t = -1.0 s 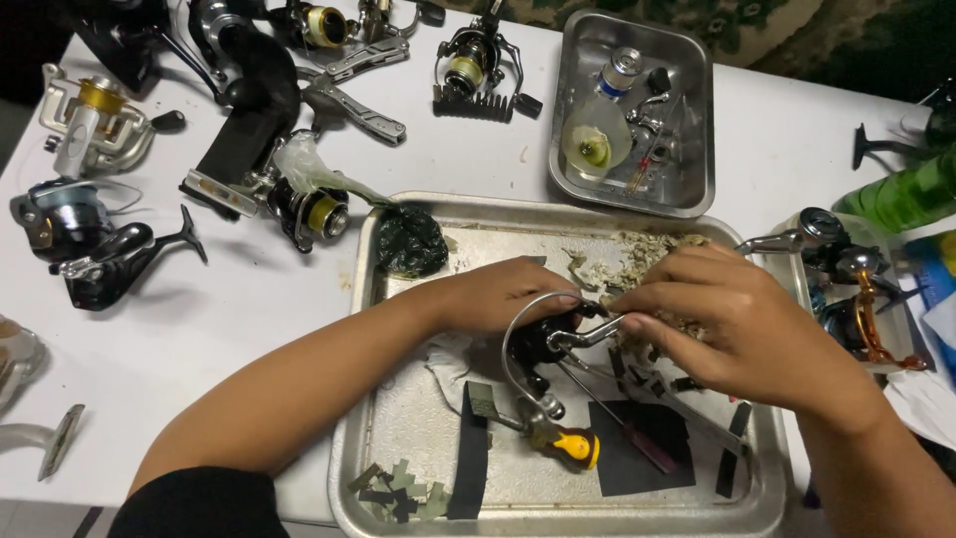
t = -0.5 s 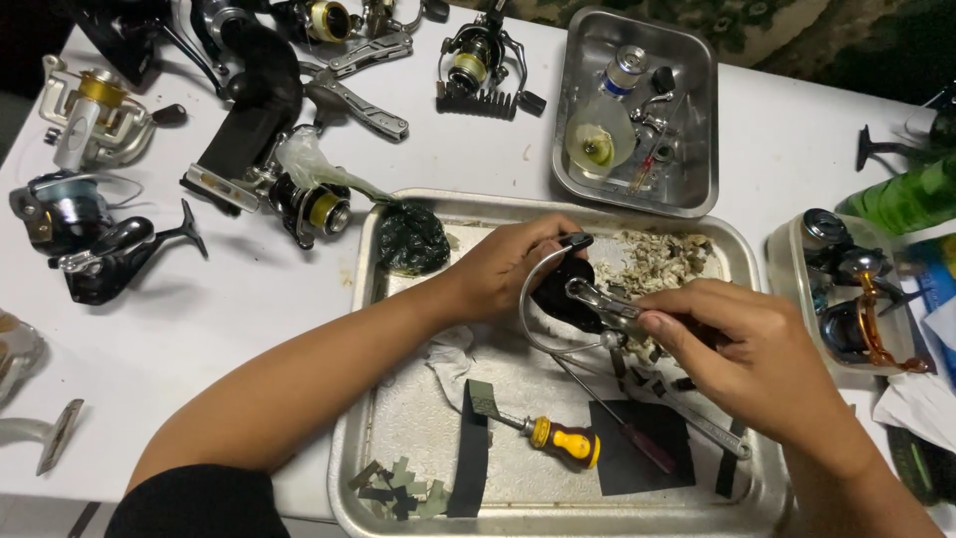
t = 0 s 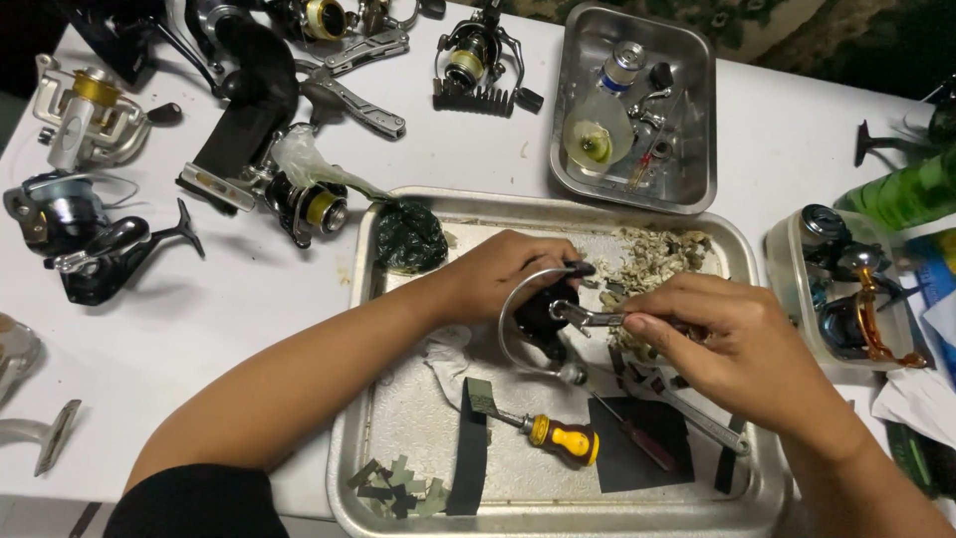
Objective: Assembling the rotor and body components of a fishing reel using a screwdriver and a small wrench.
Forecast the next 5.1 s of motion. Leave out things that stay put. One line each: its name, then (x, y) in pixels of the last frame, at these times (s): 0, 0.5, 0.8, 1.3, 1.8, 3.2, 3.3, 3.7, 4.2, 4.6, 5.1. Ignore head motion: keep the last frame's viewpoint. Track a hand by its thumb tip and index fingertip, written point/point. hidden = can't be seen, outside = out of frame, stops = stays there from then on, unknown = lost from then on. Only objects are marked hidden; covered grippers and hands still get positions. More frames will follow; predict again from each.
black fishing reel with silver bail wire: (547, 314) (562, 295) (554, 303) (560, 293) (544, 314) (563, 280) (560, 281) (553, 299) (553, 299) (559, 284) (566, 278)
left hand: (568, 265)/(568, 290) (556, 247)/(584, 256) (559, 251)/(581, 269) (553, 243)/(585, 252) (570, 268)/(570, 297) (543, 245)/(574, 238) (545, 249)/(576, 243) (565, 248)/(576, 274) (556, 247)/(576, 257) (553, 235)/(577, 252) (544, 251)/(574, 236)
right hand: (632, 325)/(617, 318) (645, 315)/(634, 306) (635, 319)/(624, 312) (644, 314)/(630, 303) (633, 318)/(620, 309) (635, 306)/(624, 296) (635, 307)/(623, 301) (649, 306)/(631, 296) (634, 308)/(622, 305) (644, 308)/(632, 300) (635, 304)/(625, 305)

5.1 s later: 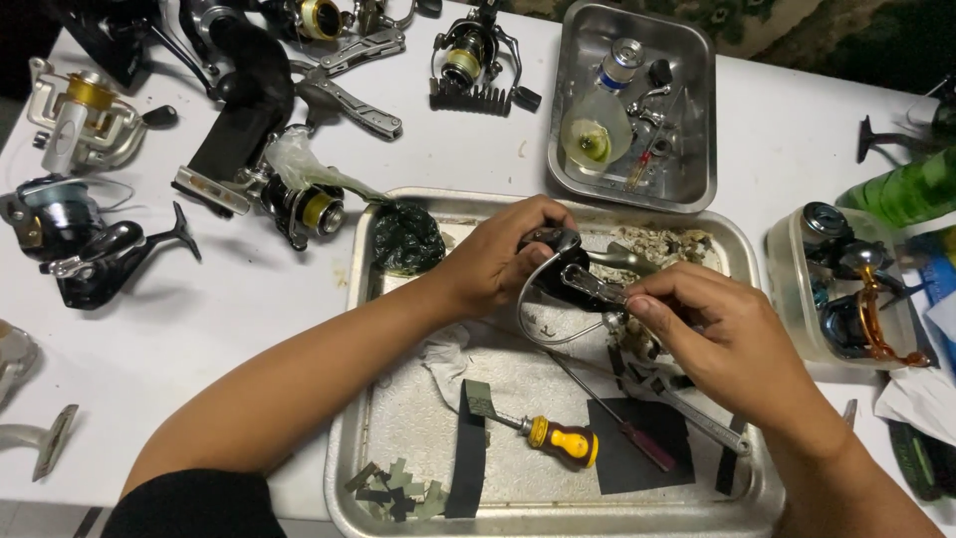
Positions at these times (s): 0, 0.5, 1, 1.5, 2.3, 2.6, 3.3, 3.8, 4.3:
black fishing reel with silver bail wire: (565, 278) (547, 309) (546, 302) (555, 283) (555, 273) (536, 303) (541, 258) (533, 241) (555, 314)
silver offset ring wrench: (657, 308) (665, 305) (656, 306) (655, 303) (655, 290) (661, 289) (703, 305) (818, 314) hidden
left hand: (542, 251)/(572, 235) (566, 260)/(574, 290) (560, 251)/(573, 275) (544, 239)/(572, 248) (540, 233)/(566, 242) (556, 254)/(570, 270) (527, 218)/(554, 232) (524, 207)/(546, 212) (554, 277)/(568, 284)
right hand: (634, 304)/(625, 305) (639, 315)/(626, 308) (629, 309)/(617, 305) (641, 306)/(626, 294) (633, 294)/(621, 285) (622, 302)/(613, 292) (710, 314)/(685, 295) (813, 353)/(817, 309) (798, 338)/(794, 305)

